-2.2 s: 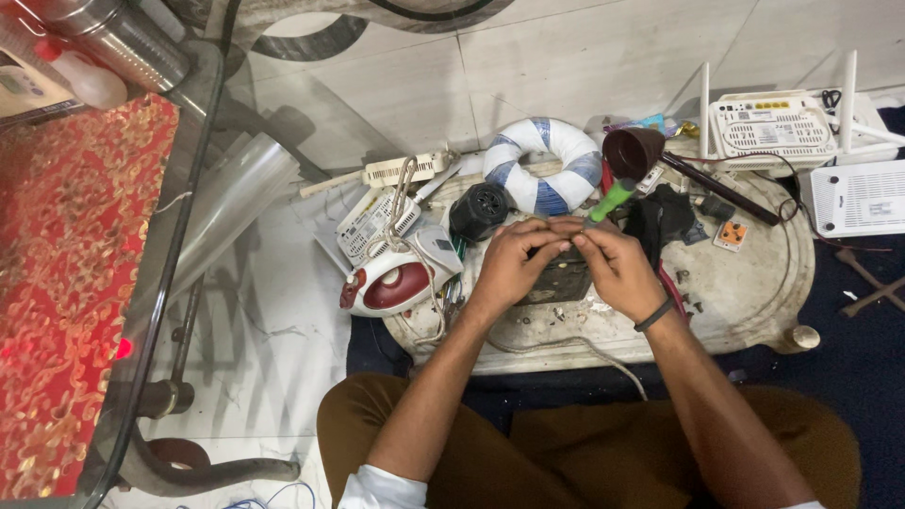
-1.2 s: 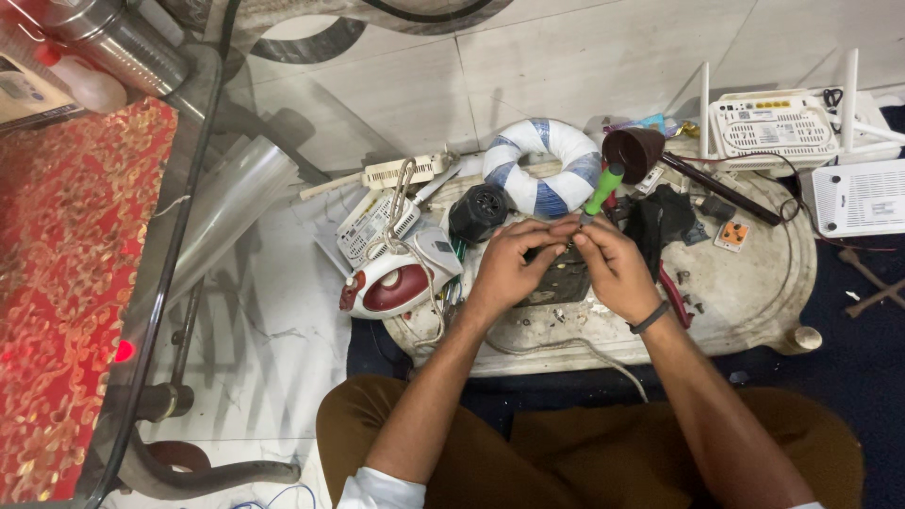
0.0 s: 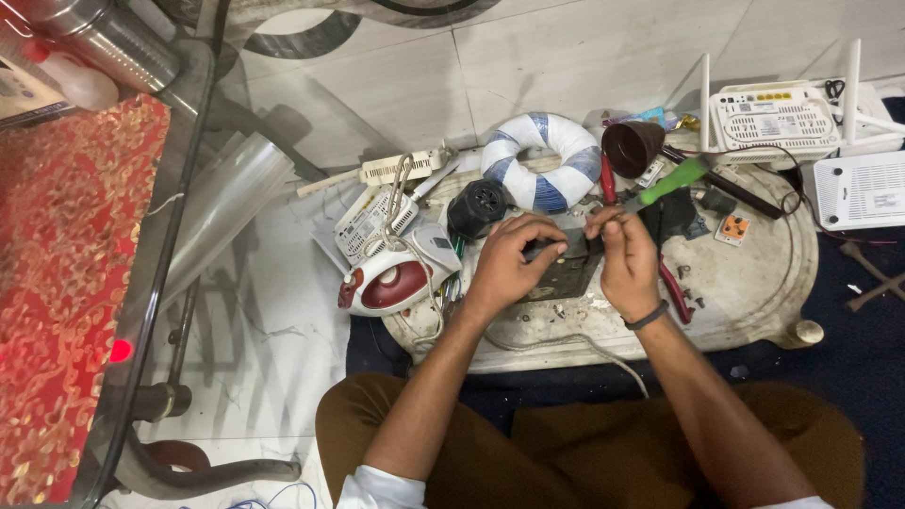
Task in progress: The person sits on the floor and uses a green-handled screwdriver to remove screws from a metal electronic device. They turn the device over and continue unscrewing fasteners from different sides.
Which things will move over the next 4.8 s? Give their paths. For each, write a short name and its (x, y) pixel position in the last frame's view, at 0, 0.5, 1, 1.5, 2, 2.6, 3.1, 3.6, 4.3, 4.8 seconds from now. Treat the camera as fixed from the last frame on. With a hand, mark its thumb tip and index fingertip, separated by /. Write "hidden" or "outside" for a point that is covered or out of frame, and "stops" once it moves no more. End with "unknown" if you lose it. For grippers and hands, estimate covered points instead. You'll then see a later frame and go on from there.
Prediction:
green-handled screwdriver: (646, 197) (652, 202) (656, 202) (658, 198) (660, 200) (678, 199) (672, 180) (608, 202) (619, 203) (626, 204)
left hand: (565, 251)/(560, 239) (564, 307)/(566, 297) (556, 318)/(559, 310) (579, 329)/(580, 318) (546, 268)/(509, 219) (546, 263)/(521, 234) (541, 262)/(519, 233) (539, 260)/(512, 231) (544, 258)/(520, 229) (549, 258)/(523, 230)
right hand: (609, 223)/(593, 228) (611, 227)/(594, 232) (611, 228)/(594, 232) (612, 226)/(595, 231) (613, 227)/(596, 232) (632, 221)/(613, 227) (637, 213)/(627, 219) (595, 242)/(583, 225) (606, 234)/(592, 220) (600, 242)/(595, 219)

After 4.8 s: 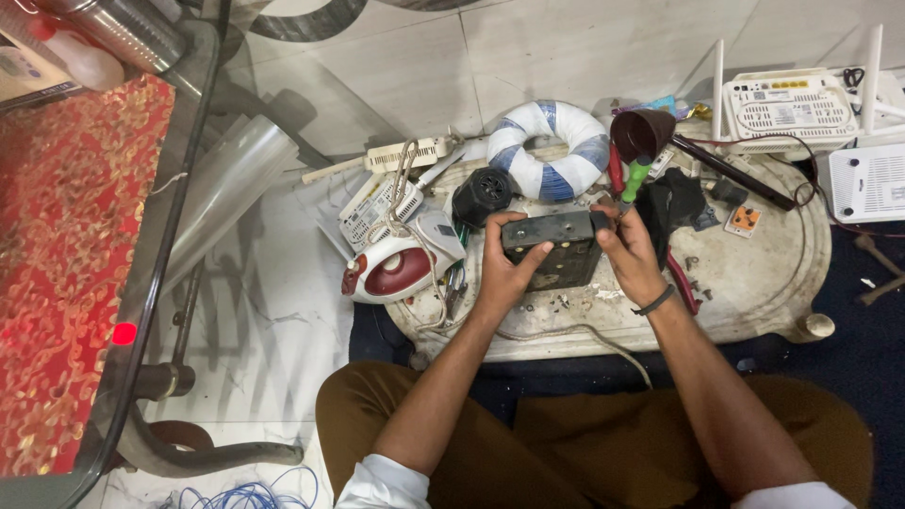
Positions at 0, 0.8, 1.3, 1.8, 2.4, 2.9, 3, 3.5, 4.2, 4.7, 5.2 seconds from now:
green-handled screwdriver: (629, 194) (629, 206) (630, 210) (628, 216) (615, 226) (613, 227) (613, 225) (613, 220) (606, 207) (613, 198) (685, 205)
dark metal electronic device box: (554, 249) (555, 252) (554, 255) (556, 256) (558, 255) (559, 256) (559, 256) (557, 256) (553, 252) (535, 240) (547, 244)
left hand: (549, 247)/(524, 219) (552, 258)/(524, 228) (546, 261)/(522, 222) (552, 262)/(532, 235) (554, 262)/(531, 236) (554, 261)/(529, 234) (555, 261)/(530, 235) (557, 262)/(530, 236) (549, 257)/(521, 218) (498, 233)/(475, 215) (460, 221)/(464, 212)
right hand: (602, 232)/(598, 209) (584, 254)/(597, 219) (583, 260)/(589, 223) (579, 263)/(590, 223) (578, 259)/(587, 213) (581, 255)/(583, 213) (582, 253)/(583, 216) (586, 247)/(583, 219) (575, 249)/(583, 206) (586, 240)/(588, 209) (638, 208)/(625, 219)

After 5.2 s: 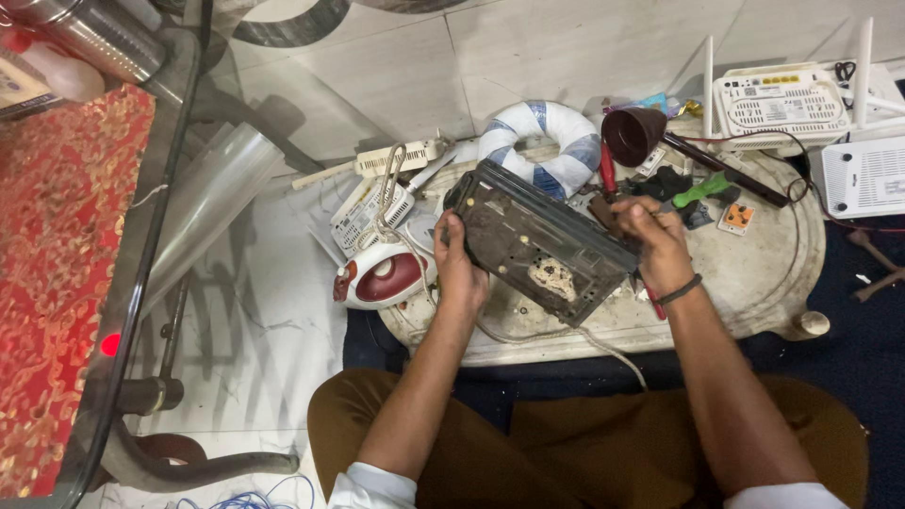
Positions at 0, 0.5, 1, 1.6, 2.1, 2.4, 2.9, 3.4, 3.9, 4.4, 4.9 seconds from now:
green-handled screwdriver: (679, 201) (662, 252) (657, 268) (635, 257) (633, 259) (632, 257) (633, 250) (678, 160) (605, 158) stops
dark metal electronic device box: (540, 243) (554, 269) (550, 265) (544, 244) (545, 250) (545, 248) (551, 248) (552, 249) (548, 250) (543, 253) (540, 253)
left hand: (451, 222)/(456, 212) (487, 240)/(514, 240) (506, 251)/(520, 267) (496, 253)/(523, 270) (493, 261)/(508, 267) (490, 244)/(498, 259) (544, 252)/(535, 222) stops
right hand: (631, 204)/(619, 216) (619, 225)/(571, 220) (576, 263)/(577, 223) (573, 249)/(582, 220) (572, 245)/(586, 229) (572, 248)/(581, 227) (575, 249)/(583, 223) (668, 181)/(629, 180) (581, 188)/(566, 196) (579, 195)/(567, 203) (576, 195)/(564, 202)

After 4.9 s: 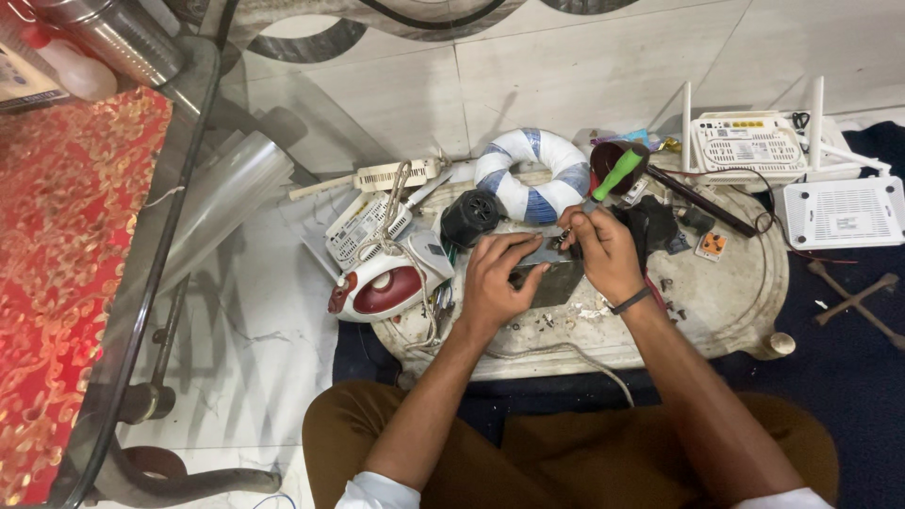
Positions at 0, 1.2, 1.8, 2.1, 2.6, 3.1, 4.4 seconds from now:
green-handled screwdriver: (602, 191) (563, 211) (560, 200) (563, 197) (570, 184) (552, 209) (562, 192)
left hand: (545, 268)/(540, 240) (556, 240)/(552, 231) (554, 239)/(550, 235) (558, 243)/(553, 234) (559, 240)/(551, 232) (557, 242)/(548, 234) (556, 242)/(558, 229)
right hand: (576, 217)/(563, 224) (556, 231)/(545, 204) (559, 157)/(553, 200) (566, 155)/(565, 201) (556, 178)/(561, 161) (550, 222)/(552, 207) (564, 212)/(549, 198)

